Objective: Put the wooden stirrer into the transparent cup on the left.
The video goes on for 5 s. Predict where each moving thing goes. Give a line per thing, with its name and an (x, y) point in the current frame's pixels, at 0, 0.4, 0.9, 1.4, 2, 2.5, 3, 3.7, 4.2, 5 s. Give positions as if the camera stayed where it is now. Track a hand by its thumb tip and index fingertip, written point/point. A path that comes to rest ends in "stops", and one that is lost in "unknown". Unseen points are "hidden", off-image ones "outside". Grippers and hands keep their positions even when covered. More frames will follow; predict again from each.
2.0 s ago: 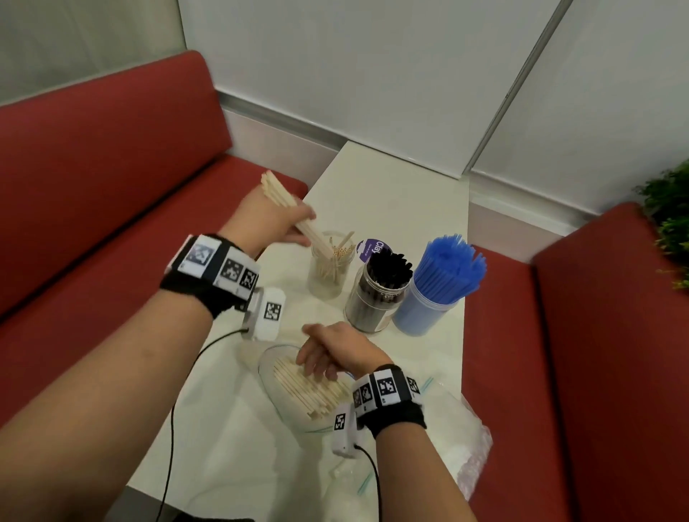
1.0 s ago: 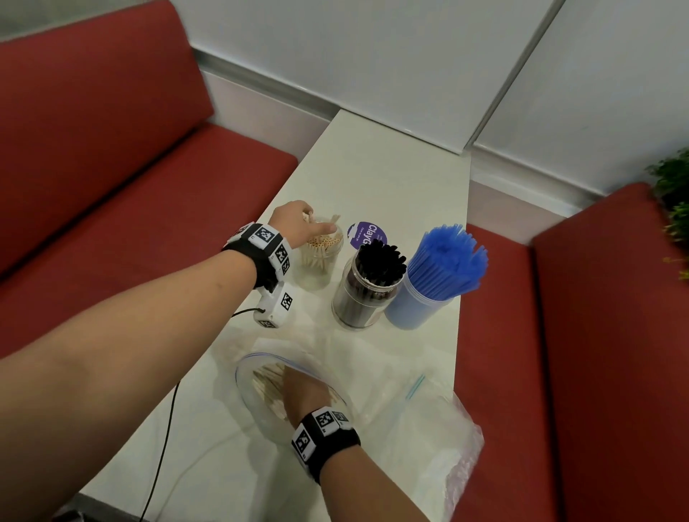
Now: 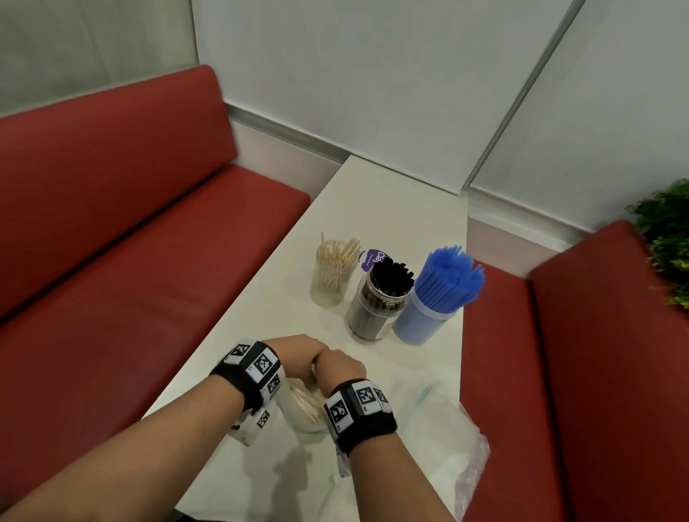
bunch of wooden stirrers: hidden (335, 315) (331, 274) (341, 290) (337, 307) (331, 283) (336, 206) hidden hidden hidden
left hand: (312, 387)/(324, 366) (350, 342)/(323, 351) (367, 285)/(338, 294) (379, 295)/(354, 305) (348, 321)/(344, 325) (340, 302)/(341, 301) (347, 211)/(341, 213) (355, 207)/(340, 199) (364, 245)/(358, 233) (322, 375)/(309, 374)
right hand: (325, 376)/(324, 368) (327, 267)/(345, 291) (366, 282)/(335, 298) (333, 308)/(318, 314) (351, 322)/(337, 339) (341, 325)/(322, 340) (297, 386)/(300, 367) unknown

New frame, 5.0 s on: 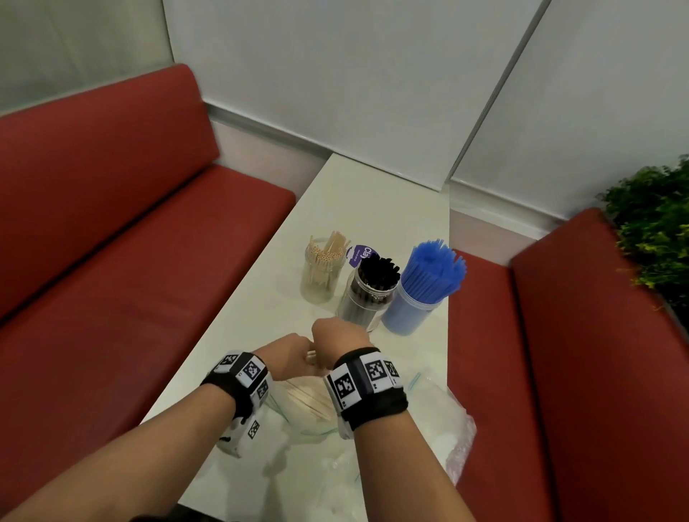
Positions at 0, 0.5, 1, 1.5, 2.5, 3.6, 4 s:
bunch of wooden stirrers: (311, 355) (303, 312) (309, 246) (337, 281) (310, 286) hidden hidden
left hand: (317, 368)/(304, 368) (325, 328)/(307, 353) (348, 269)/(319, 276) (368, 293)/(347, 310) (319, 287)/(316, 297) (340, 246)/(311, 223) (294, 356)/(308, 358)
right hand: (327, 350)/(326, 346) (296, 256)/(304, 283) (334, 285)/(305, 295) (341, 292)/(318, 305) (326, 311)/(305, 333) (294, 407)/(299, 390) (297, 387)/(299, 382)

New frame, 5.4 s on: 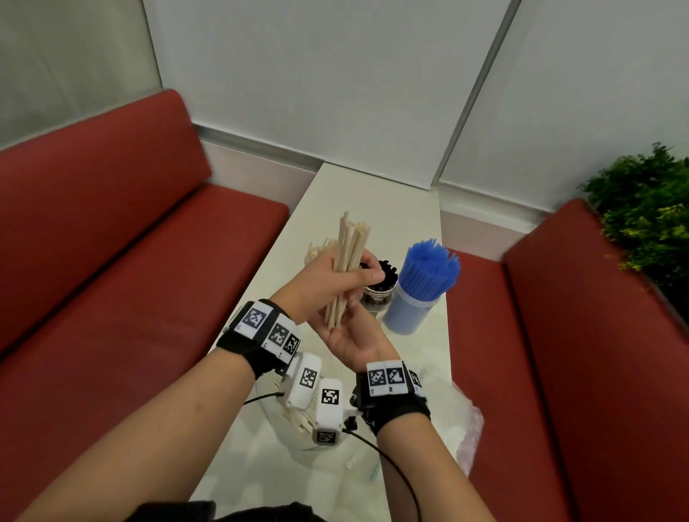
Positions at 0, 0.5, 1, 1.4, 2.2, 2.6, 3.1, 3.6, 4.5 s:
bunch of wooden stirrers: (346, 268) (346, 277) (332, 294) (320, 308) (321, 222) hidden hidden hidden hidden
left hand: (380, 274)/(375, 275) (369, 285)/(357, 299) (352, 302)/(345, 295) (333, 305)/(329, 295) (328, 223)/(325, 225) (340, 249)/(318, 244) (352, 259)/(353, 233) (350, 259)/(353, 242) (342, 249)/(340, 233)
right hand: (339, 277)/(323, 271) (348, 302)/(334, 308) (348, 308)/(335, 321) (330, 318)/(314, 332) (293, 409)/(295, 386) (301, 413)/(302, 392) (304, 410)/(298, 400) (307, 402)/(304, 406) (308, 408)/(309, 409)

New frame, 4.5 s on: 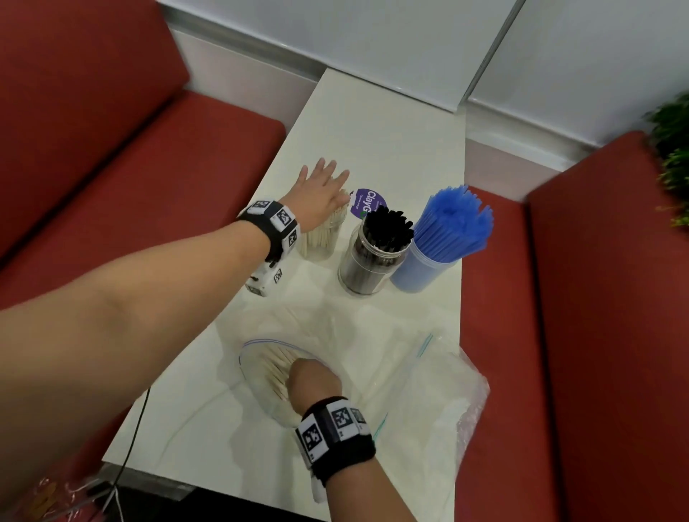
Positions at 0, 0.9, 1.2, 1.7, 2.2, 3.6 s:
bunch of wooden stirrers: hidden (336, 287) (308, 255) (329, 254) (323, 266) (321, 172)
left hand: (346, 196)/(343, 173) (346, 310)/(319, 327) (341, 273)/(319, 276) (376, 270)/(351, 288) (352, 278)/(346, 294) (331, 165)/(322, 171)
right hand: (299, 383)/(301, 380) (313, 217)/(343, 256) (397, 195)/(382, 189) (337, 265)/(321, 275) (347, 294)/(325, 300) (295, 370)/(298, 360)

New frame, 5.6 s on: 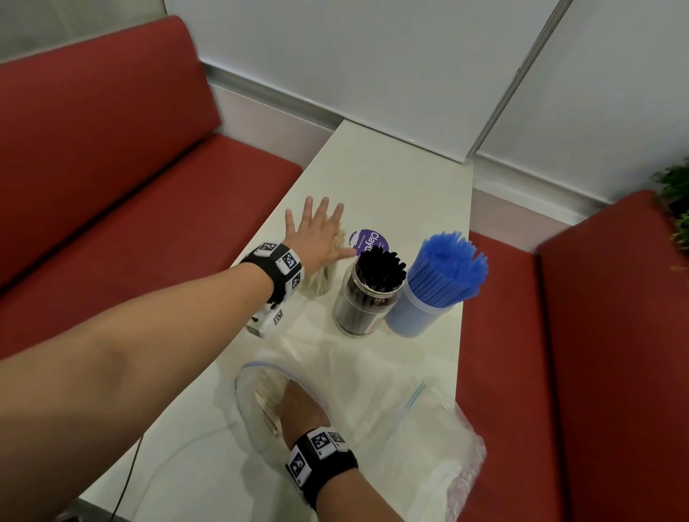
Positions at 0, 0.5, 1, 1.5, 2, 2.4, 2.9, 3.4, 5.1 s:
bunch of wooden stirrers: hidden hidden hidden (301, 313) (301, 309) (304, 309) (287, 304) (314, 204) hidden
left hand: (355, 250)/(338, 206) (308, 310)/(317, 323) (309, 400)/(291, 406) (331, 336)/(304, 347) (343, 319)/(344, 298) (340, 324)/(325, 338) (297, 309)/(293, 305) (324, 208)/(318, 209) (322, 206)/(327, 222)

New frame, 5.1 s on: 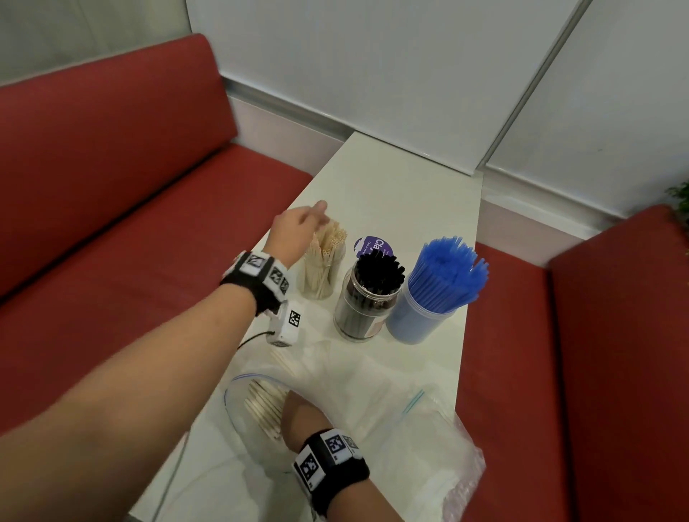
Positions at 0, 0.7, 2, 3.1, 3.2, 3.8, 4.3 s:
bunch of wooden stirrers: hidden (304, 372) (294, 311) (309, 206) (311, 210) hidden hidden
left hand: (323, 206)/(328, 223) (324, 393)/(295, 397) (330, 328)/(308, 346) (318, 210)/(311, 209) (320, 214)/(314, 214) (349, 205)/(342, 176) (349, 253)/(346, 222)
right hand: (290, 426)/(291, 393) (321, 377)/(323, 368) (313, 321)/(295, 351) (286, 406)/(288, 386) (289, 401)/(290, 375) (294, 392)/(294, 374) (287, 394)/(291, 388)

